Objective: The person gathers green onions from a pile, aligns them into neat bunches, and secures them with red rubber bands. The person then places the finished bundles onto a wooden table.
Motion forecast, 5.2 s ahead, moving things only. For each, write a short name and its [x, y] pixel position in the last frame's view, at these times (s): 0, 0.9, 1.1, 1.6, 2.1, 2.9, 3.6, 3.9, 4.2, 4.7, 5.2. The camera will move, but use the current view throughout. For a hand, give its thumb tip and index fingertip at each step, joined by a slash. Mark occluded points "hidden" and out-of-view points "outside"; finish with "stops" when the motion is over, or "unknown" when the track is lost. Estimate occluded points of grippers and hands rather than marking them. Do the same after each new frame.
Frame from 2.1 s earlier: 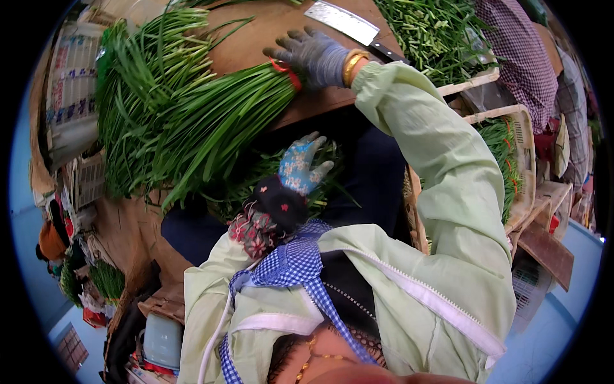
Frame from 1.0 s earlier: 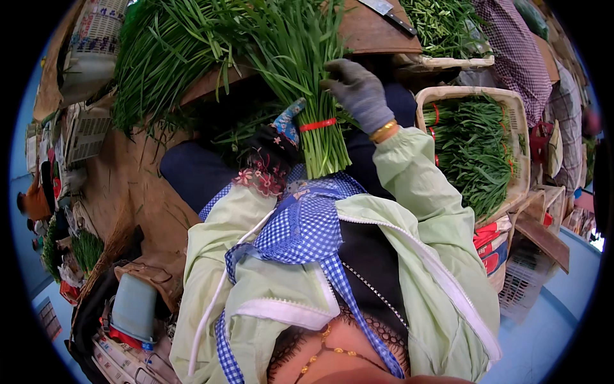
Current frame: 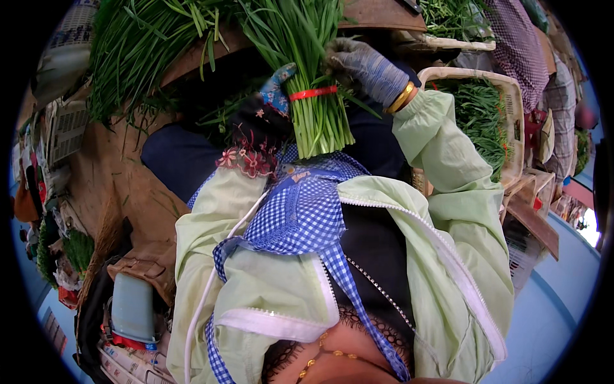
green onion bunch with red band: [305, 60] [303, 30] [300, 31] [300, 32] [302, 45] [305, 38] [305, 41] [306, 40] [306, 37] stops
left hand: [290, 68]/[311, 59] [284, 34]/[291, 29] [284, 35]/[289, 30] [284, 33]/[293, 28] [317, 80]/[312, 77] [310, 75]/[315, 72] [321, 80]/[321, 74] [317, 79]/[321, 74] [318, 78]/[322, 73] [323, 76]/[318, 67] [324, 77]/[318, 67]
right hand: [326, 56]/[323, 53] [572, 150]/[560, 118] outside [334, 111]/[323, 91] [335, 113]/[335, 104] unknown

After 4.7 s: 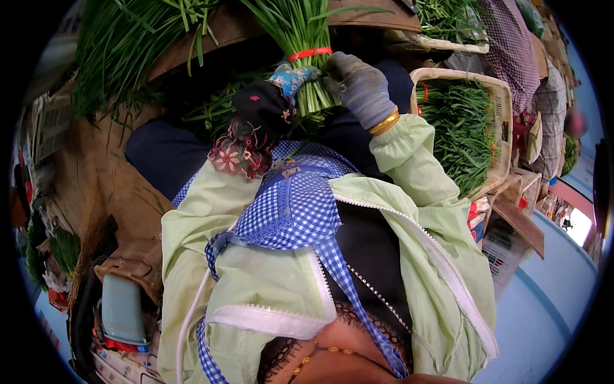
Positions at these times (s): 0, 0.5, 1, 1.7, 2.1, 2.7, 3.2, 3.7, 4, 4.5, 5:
green onion bunch with red band: [299, 32] [303, 32] [308, 36] [293, 31] [293, 30] [291, 33] [297, 31] [291, 23] [289, 23] [293, 28] [295, 21]
left hand: [313, 72]/[309, 62] [314, 72]/[308, 62] [320, 73]/[301, 58] [302, 65]/[313, 66] [299, 67]/[311, 65] [298, 65]/[313, 65] [303, 66]/[322, 67] [303, 64]/[326, 63] [302, 64]/[319, 64] [302, 64]/[319, 66] [303, 70]/[312, 69]
right hand: [328, 78]/[331, 67] [330, 73]/[333, 65] [327, 69]/[334, 58] [330, 86]/[335, 79] [333, 102]/[335, 94] [337, 103]/[341, 99] [529, 76]/[524, 57] [344, 104]/[351, 95] [387, 105]/[390, 107] [367, 101]/[371, 105] [459, 2]/outside

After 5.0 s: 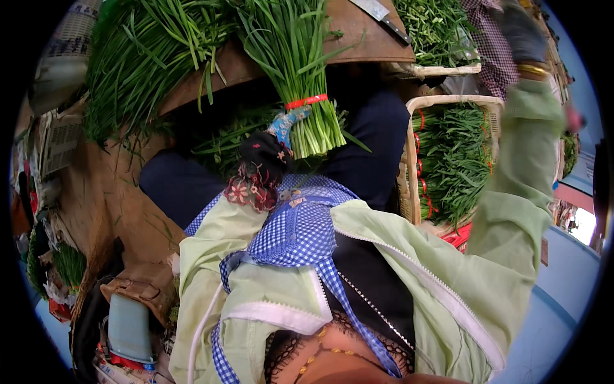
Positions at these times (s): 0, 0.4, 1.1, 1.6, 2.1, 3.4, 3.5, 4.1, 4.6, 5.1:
green onion bunch with red band: [294, 60] [292, 50] [302, 54] [306, 54] [300, 57] [309, 61] [302, 64] [247, 81] [185, 170] [195, 209]
left hand: [304, 109]/[311, 107] [305, 82]/[303, 71] [303, 68]/[302, 61] [310, 89]/[298, 77] [306, 95]/[292, 84] [299, 93]/[300, 84] [281, 90]/[292, 87] [229, 117]/[232, 106] [156, 214]/[160, 198] [181, 246]/[181, 232]
right hand: [445, 30]/[444, 20] [329, 86]/[327, 79] outside [359, 57]/[349, 48] [343, 32]/[339, 30] outside outside [264, 83]/[257, 73] [308, 110]/[303, 94] [242, 168]/[246, 170]

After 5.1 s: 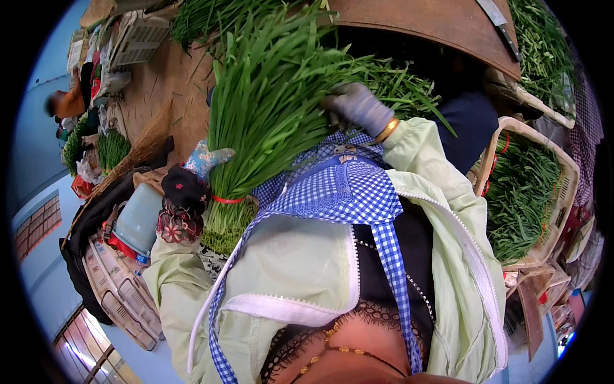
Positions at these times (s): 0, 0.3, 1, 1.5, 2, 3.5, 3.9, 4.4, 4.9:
green onion bunch with red band: [259, 125] [263, 124] [261, 127] [249, 111] [233, 91] [243, 84] [254, 97] [254, 102] [256, 107]
left hand: [229, 153]/[236, 142] [232, 147]/[241, 139] [239, 146]/[246, 139] [213, 146]/[217, 135] [199, 142]/[196, 122] [201, 120]/[192, 94] [213, 129]/[227, 106] [224, 137]/[237, 118] [246, 135]/[238, 100]
right hand: [323, 103]/[326, 108] [404, 76]/[402, 64] [292, 133]/[291, 123] [393, 94]/[391, 84] [332, 29]/[334, 9] [307, 56]/[314, 45] [412, 82]/[409, 84] [330, 100]/[342, 94] [379, 95]/[375, 94]

